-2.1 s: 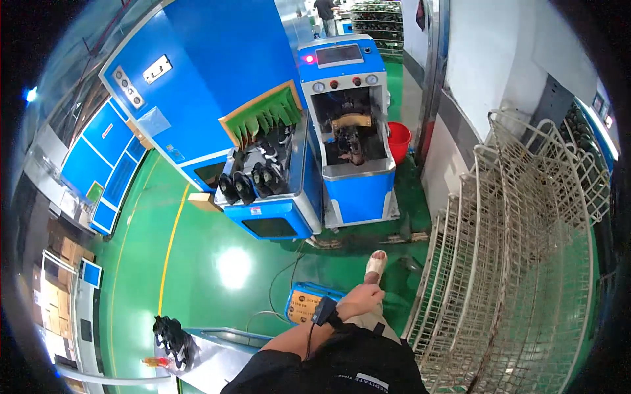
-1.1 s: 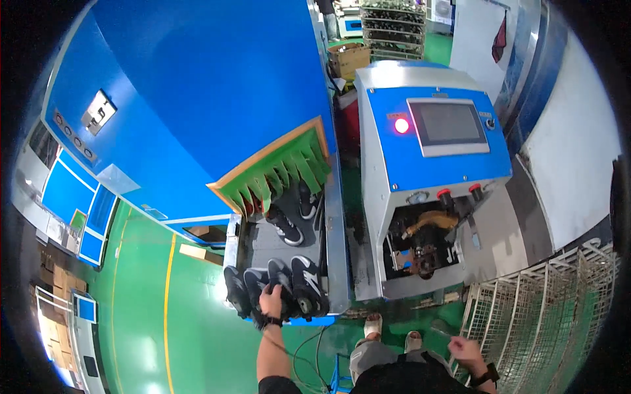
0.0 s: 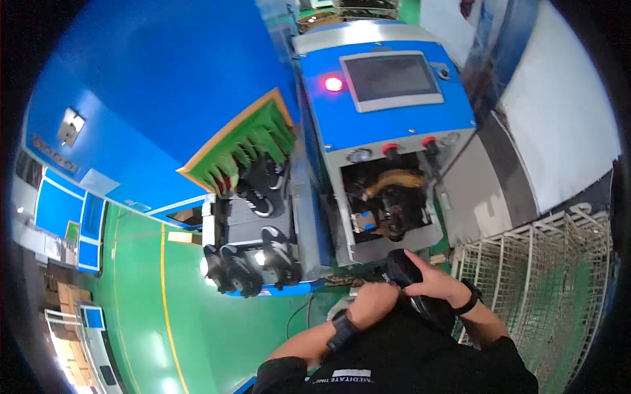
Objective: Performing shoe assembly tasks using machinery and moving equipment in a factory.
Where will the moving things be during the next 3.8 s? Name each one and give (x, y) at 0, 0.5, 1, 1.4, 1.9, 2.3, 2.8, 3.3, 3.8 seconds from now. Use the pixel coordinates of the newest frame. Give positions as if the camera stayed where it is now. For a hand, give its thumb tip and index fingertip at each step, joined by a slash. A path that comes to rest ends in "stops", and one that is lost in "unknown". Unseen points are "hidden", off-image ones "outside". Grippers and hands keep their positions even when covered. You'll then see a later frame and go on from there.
black sneaker with white logo: (416, 288) (449, 240) (407, 210) (394, 207) (397, 215) (412, 257) (401, 264) (443, 234) (276, 207)
green shoe last: hidden hidden hidden hidden hidden (393, 181) (570, 170) (581, 196) hidden
left hand: (389, 294)/(386, 293) (419, 281)/(407, 285) (374, 278)/(369, 280) (367, 270)/(364, 271) (382, 258)/(380, 262) (399, 255)/(404, 276) (364, 248)/(367, 255) (428, 241)/(413, 242) (278, 244)/(266, 240)
right hand: (407, 293)/(408, 249) (442, 248)/(439, 221) (398, 219)/(398, 185) (399, 204)/(404, 170) (408, 230)/(417, 196) (420, 283)/(424, 251) (508, 236)/(517, 215) (576, 200)/(574, 203) (554, 166)/(545, 164)

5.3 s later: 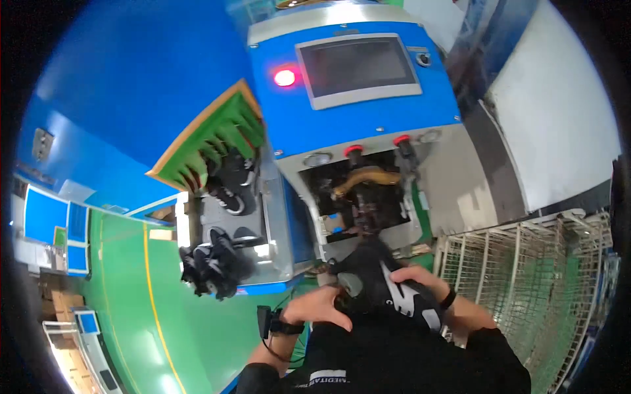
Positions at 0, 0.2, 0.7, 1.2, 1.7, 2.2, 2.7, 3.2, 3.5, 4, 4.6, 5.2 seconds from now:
black sneaker with white logo: (227, 254) (227, 254) (227, 254) (227, 254) (227, 254) (227, 254) (227, 254) (227, 254) (223, 251) (252, 351) outside hidden
black sneaker with white logo: (386, 288) (410, 275) (392, 227) (386, 226) (389, 239) (347, 286) (319, 278) (289, 269) (253, 249) (270, 334) outside hidden
green shoe last: (349, 286) (382, 237) (380, 226) (378, 215) (376, 203) (360, 222) (560, 287) hidden hidden hidden hidden hidden
left hand: (357, 309)/(353, 285) (387, 297)/(376, 303) (347, 254)/(350, 263) (339, 251)/(341, 261) (360, 247)/(371, 265) (351, 276)/(357, 280) (341, 279)/(345, 277) (266, 300)/(266, 285) (256, 280)/(250, 276) (282, 361)/(276, 360) outside (199, 278)/(188, 281)
right hand: (391, 282)/(378, 253) (418, 256)/(408, 247) (376, 224)/(378, 186) (367, 213)/(377, 180) (378, 261)/(391, 232) (364, 247)/(370, 228) (562, 285)/(565, 282) (567, 276)/(575, 273) (448, 256)/(449, 245) (375, 264)/(369, 252) (361, 264)/(355, 255) (374, 279)/(374, 272)

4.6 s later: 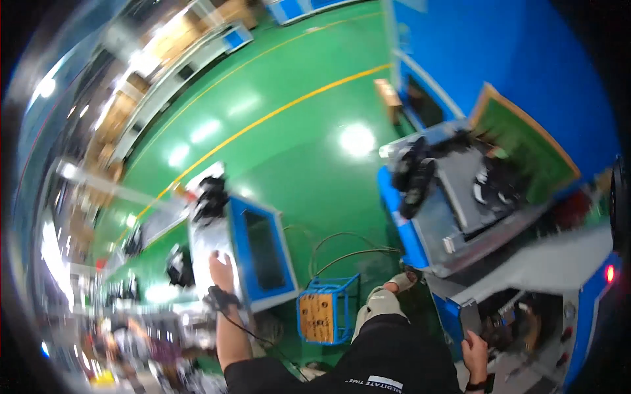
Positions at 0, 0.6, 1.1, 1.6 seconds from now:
black sneaker with white logo: (490, 184) (490, 184) (484, 181) (441, 207)
left hand: (226, 255)/(218, 251) (406, 169)/(399, 156) (491, 187)/(475, 173) (430, 230)/(426, 202)
right hand: (465, 343)/(470, 333) (462, 364)/(465, 359) (575, 292)/(593, 291) (575, 297)/(592, 293)

